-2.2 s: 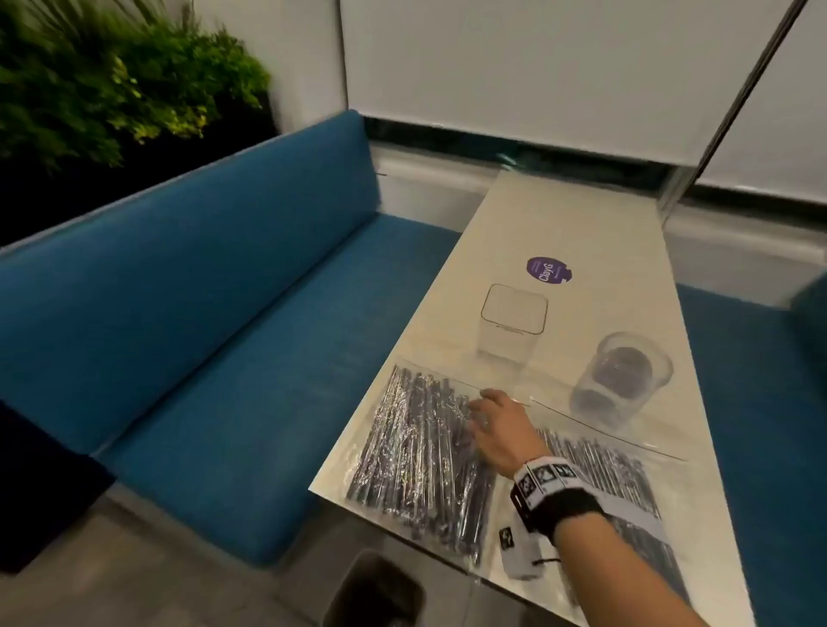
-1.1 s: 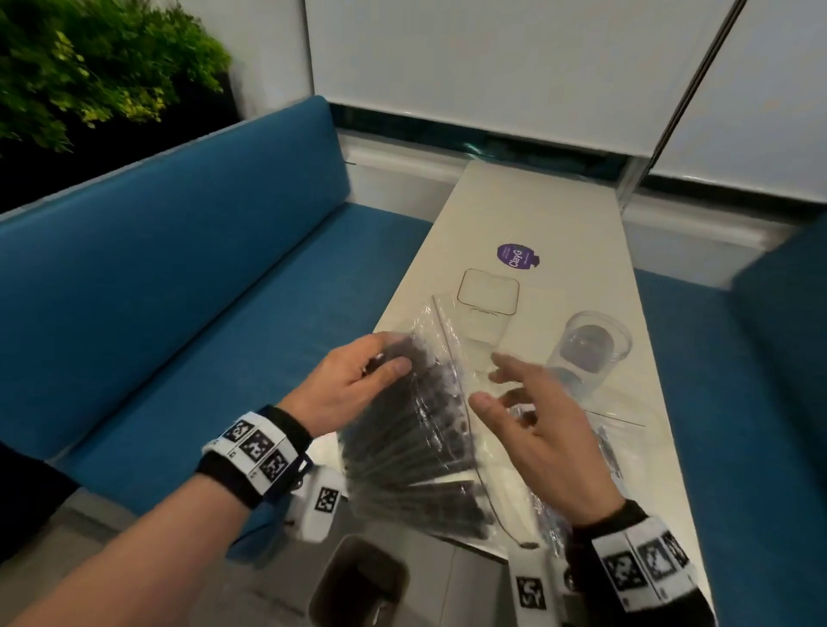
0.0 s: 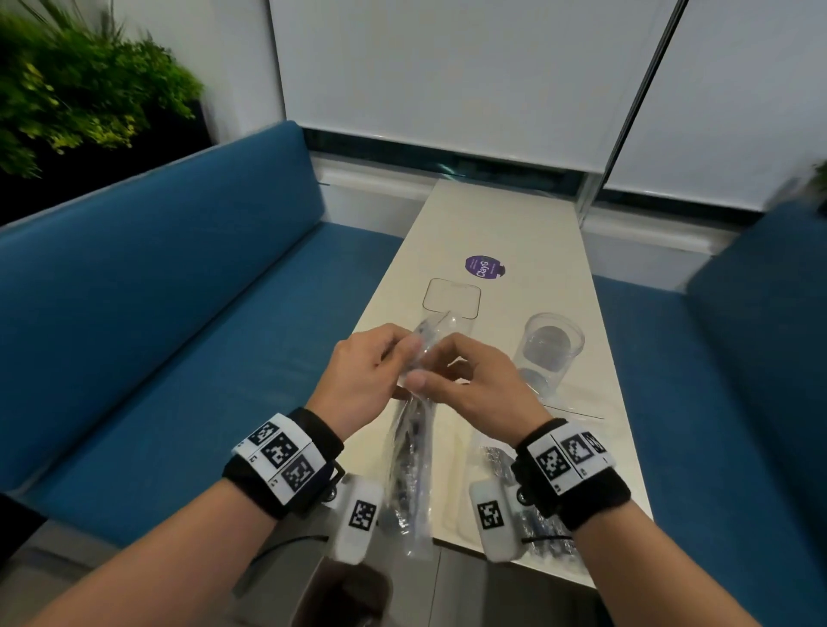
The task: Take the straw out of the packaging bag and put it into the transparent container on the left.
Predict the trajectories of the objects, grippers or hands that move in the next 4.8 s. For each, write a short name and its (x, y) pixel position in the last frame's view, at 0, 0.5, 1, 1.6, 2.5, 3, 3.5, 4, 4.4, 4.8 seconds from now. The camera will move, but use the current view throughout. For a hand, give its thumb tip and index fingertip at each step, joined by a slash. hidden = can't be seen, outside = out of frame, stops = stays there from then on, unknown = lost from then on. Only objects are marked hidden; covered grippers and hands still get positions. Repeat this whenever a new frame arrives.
plain clear zip bag: (416, 440) (414, 385) (414, 404) (401, 404) (384, 391) (373, 414) (396, 384) (404, 395) (389, 399) (389, 424)
bundle of thick wrapped black straws: (411, 446) (409, 389) (412, 410) (397, 408) (386, 391) (372, 426) (392, 384) (407, 394) (393, 399) (391, 420)
left hand: (413, 334)/(418, 355) (423, 360)/(408, 346) (414, 381)/(424, 372) (397, 370)/(410, 376) (377, 327)/(375, 353) (374, 362)/(357, 349) (355, 343)/(343, 340) (344, 364)/(347, 345) (345, 327)/(362, 364) (357, 354)/(373, 370)
right hand: (406, 377)/(425, 373) (412, 360)/(408, 357) (420, 376)/(424, 385) (420, 363)/(419, 383) (385, 391)/(398, 380) (455, 342)/(446, 345) (468, 362)/(466, 365) (464, 351)/(453, 348) (443, 351)/(438, 355) (448, 376)/(426, 364)

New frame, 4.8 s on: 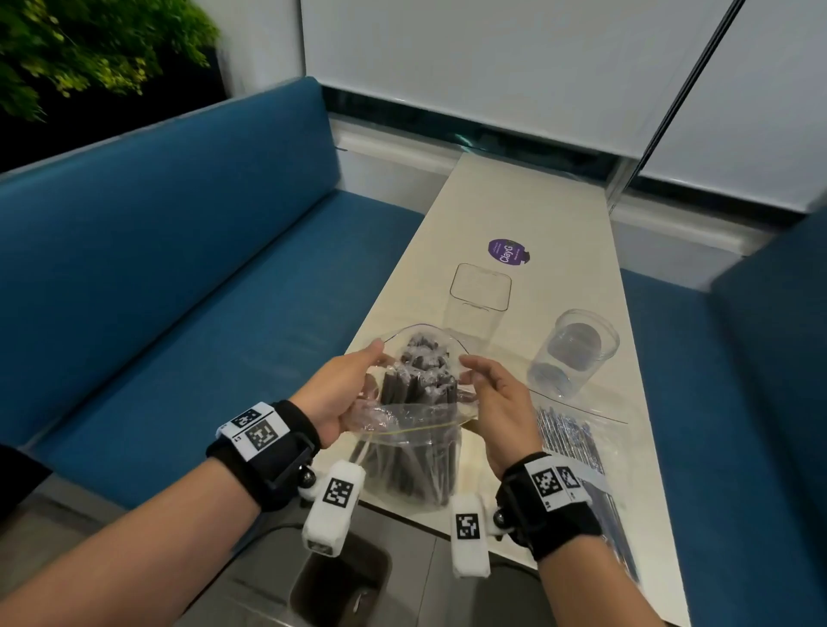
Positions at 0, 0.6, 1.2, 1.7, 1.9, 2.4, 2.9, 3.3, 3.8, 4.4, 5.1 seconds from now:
plain clear zip bag: (413, 420) (411, 407) (415, 417) (423, 418) (419, 423) (425, 415) (422, 425) (411, 399) (451, 380) (472, 402) (566, 173)
bundle of thick wrapped black straws: (416, 416) (418, 395) (426, 395) (439, 397) (433, 411) (446, 393) (440, 399) (413, 383) (452, 369) (464, 368) (558, 195)
left hand: (383, 344)/(400, 362) (368, 347)/(382, 357) (402, 398)/(392, 364) (409, 450)/(407, 362) (408, 463)/(401, 363) (419, 409)/(405, 340) (432, 441)/(430, 352) (437, 394)/(420, 342) (474, 369)/(449, 326) (441, 383)/(510, 394) (570, 234)/(542, 184)
right hand: (478, 374)/(457, 360) (473, 402)/(459, 343) (474, 430)/(463, 368) (414, 446)/(455, 375) (407, 457)/(443, 385) (433, 417)/(464, 380) (438, 413)/(451, 368) (424, 419)/(457, 348) (415, 439)/(469, 347) (455, 432)/(487, 341) (503, 252)/(553, 159)

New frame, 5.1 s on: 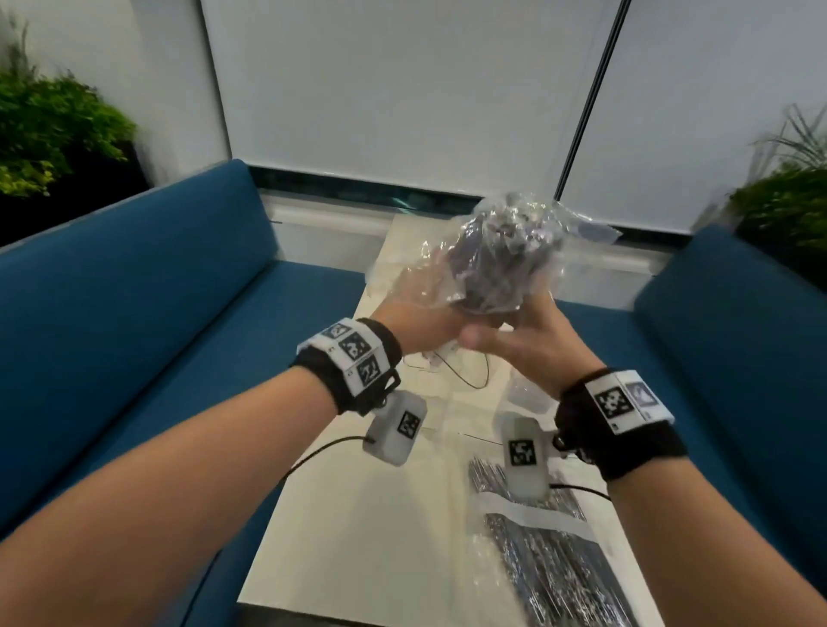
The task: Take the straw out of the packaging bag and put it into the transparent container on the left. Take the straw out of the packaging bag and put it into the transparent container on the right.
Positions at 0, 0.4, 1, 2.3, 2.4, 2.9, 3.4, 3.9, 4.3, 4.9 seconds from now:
plain clear zip bag: (491, 256) (451, 233) (441, 276) (466, 263) (464, 289) (389, 492) (418, 524) stops
bundle of thick wrapped black straws: (488, 269) (450, 264) (442, 315) (425, 376) stops
clear zip bag with white stripe: (540, 530) (540, 530) (540, 530) (540, 530) (540, 530) (540, 530) (537, 531) (631, 505) (667, 572) (684, 490)
bundle of thin wrapped black straws: (548, 543) (548, 543) (548, 543) (548, 543) (548, 543) (548, 543) (539, 540) (610, 517) (649, 577) (675, 495)
left hand: (505, 305)/(472, 258) (474, 281)/(457, 255) (457, 320)/(444, 292) (382, 279)/(386, 242) (348, 268)/(357, 261) (345, 503)/(365, 480) (340, 512)/(367, 480) (596, 546)/(537, 457) (639, 500)/(623, 494) (662, 491)/(603, 428)
right hand: (447, 339)/(477, 242) (436, 257)/(464, 231) (432, 297)/(456, 283) (486, 273)/(492, 264) (486, 304)/(496, 286) (416, 551)/(411, 499) (568, 541)/(615, 508) (650, 590)/(659, 557) (796, 577)/(773, 561) (690, 520)/(713, 503)

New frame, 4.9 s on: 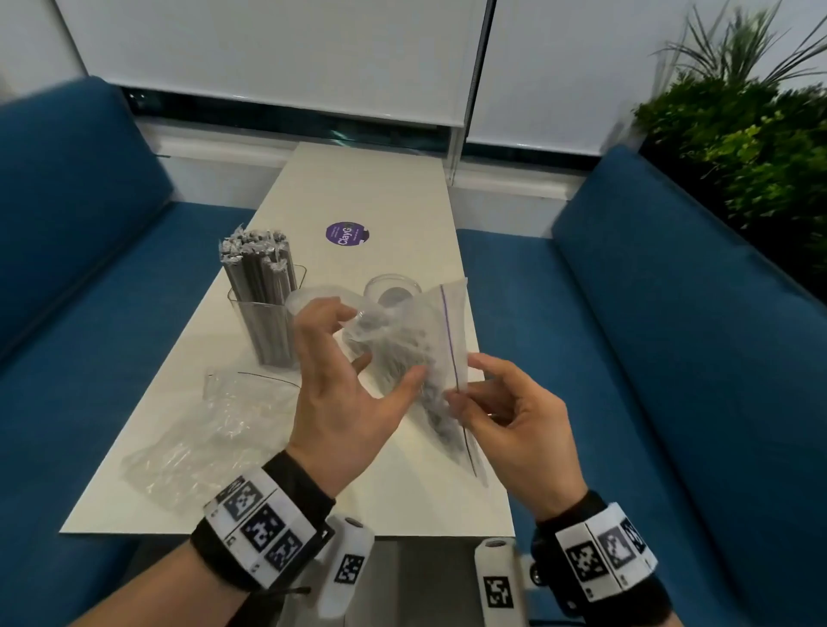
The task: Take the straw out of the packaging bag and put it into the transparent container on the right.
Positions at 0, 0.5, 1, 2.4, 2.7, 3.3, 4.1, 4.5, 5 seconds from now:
clear zip bag with white stripe: (420, 368) (421, 415) (398, 403) (408, 408) (411, 394) (429, 380) (427, 394) (415, 380) (441, 387)
bundle of thin wrapped black straws: (416, 375) (417, 454) (390, 433) (405, 441) (409, 420) (429, 404) (426, 393) (419, 374) (449, 391)
left hand: (419, 375)/(358, 319) (436, 386)/(416, 379) (420, 380)/(402, 379) (408, 382)/(411, 385) (371, 362)/(370, 371) (388, 350)/(387, 361) (389, 362)/(401, 374) (383, 363)/(393, 374) (374, 344)/(376, 357)
right hand: (452, 400)/(459, 380) (424, 422)/(417, 414) (417, 376)/(433, 381) (420, 370)/(427, 387) (457, 345)/(471, 362) (483, 343)/(469, 351) (459, 361)/(455, 341) (426, 398)/(440, 360) (522, 366)/(522, 355)

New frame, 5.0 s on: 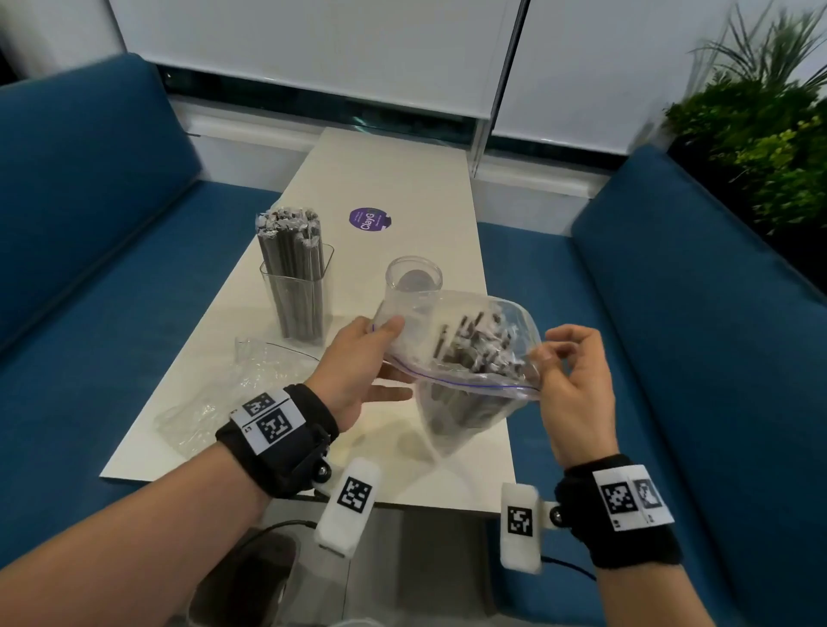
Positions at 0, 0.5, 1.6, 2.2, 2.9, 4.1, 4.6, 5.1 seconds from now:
clear zip bag with white stripe: (461, 366) (453, 367) (469, 389) (458, 385) (447, 407) (465, 426) (454, 392) (488, 352)
bundle of thin wrapped black straws: (468, 371) (459, 381) (465, 380) (452, 376) (445, 399) (478, 400) (449, 380) (481, 320)
left hand: (402, 319)/(402, 332) (404, 315)/(407, 317) (453, 406)/(439, 343) (449, 396)/(434, 324) (438, 382)/(437, 343) (472, 431)/(459, 365) (472, 403)/(458, 350) (510, 334)/(494, 303)
right hand: (542, 348)/(544, 337) (520, 390)/(500, 335) (488, 399)/(518, 333) (483, 413)/(492, 334) (461, 425)/(484, 349) (442, 444)/(460, 409) (439, 411)/(441, 365) (466, 407)/(496, 347)

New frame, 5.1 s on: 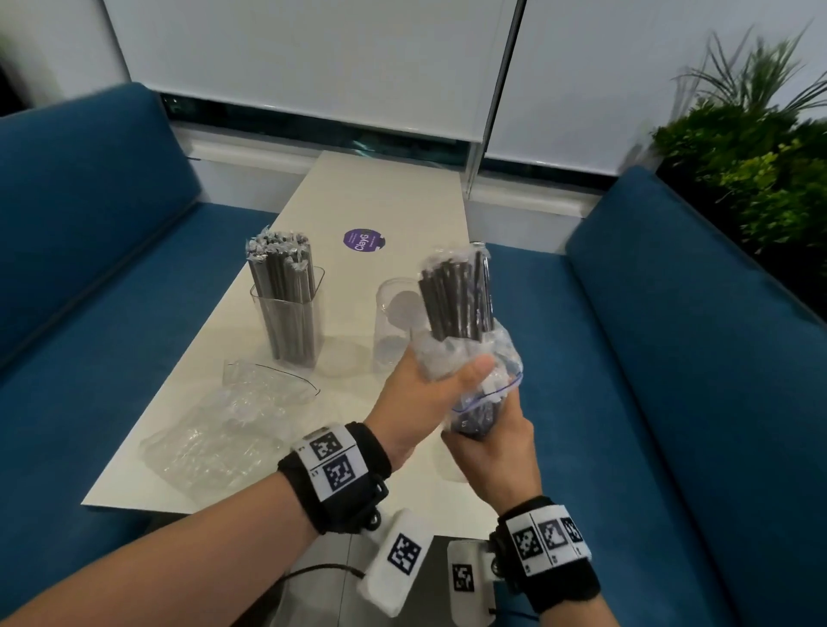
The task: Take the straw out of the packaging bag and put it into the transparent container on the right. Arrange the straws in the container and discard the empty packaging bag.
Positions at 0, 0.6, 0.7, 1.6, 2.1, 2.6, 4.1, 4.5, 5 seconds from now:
clear zip bag with white stripe: (472, 375) (488, 330) (491, 271) (430, 237) (423, 252) (425, 259) (408, 437) (404, 424) (404, 424)
bundle of thin wrapped black straws: (465, 343) (446, 303) (485, 270) (421, 247) (414, 291) (410, 304) stops
left hand: (491, 358)/(477, 327) (446, 334)/(468, 283) (462, 292)/(461, 252) (446, 269)/(410, 224) (407, 270)/(397, 223) (399, 247)/(397, 219) (333, 416)/(365, 383) (387, 307)/(383, 275) (405, 285)/(414, 267)
right hand: (452, 431)/(481, 370) (471, 350)/(475, 285) (476, 282)/(498, 208) (416, 218)/(425, 214) (397, 236)/(432, 225) (427, 236)/(432, 242) (426, 473)/(454, 434) (453, 336)/(468, 305) (419, 269)/(416, 264)

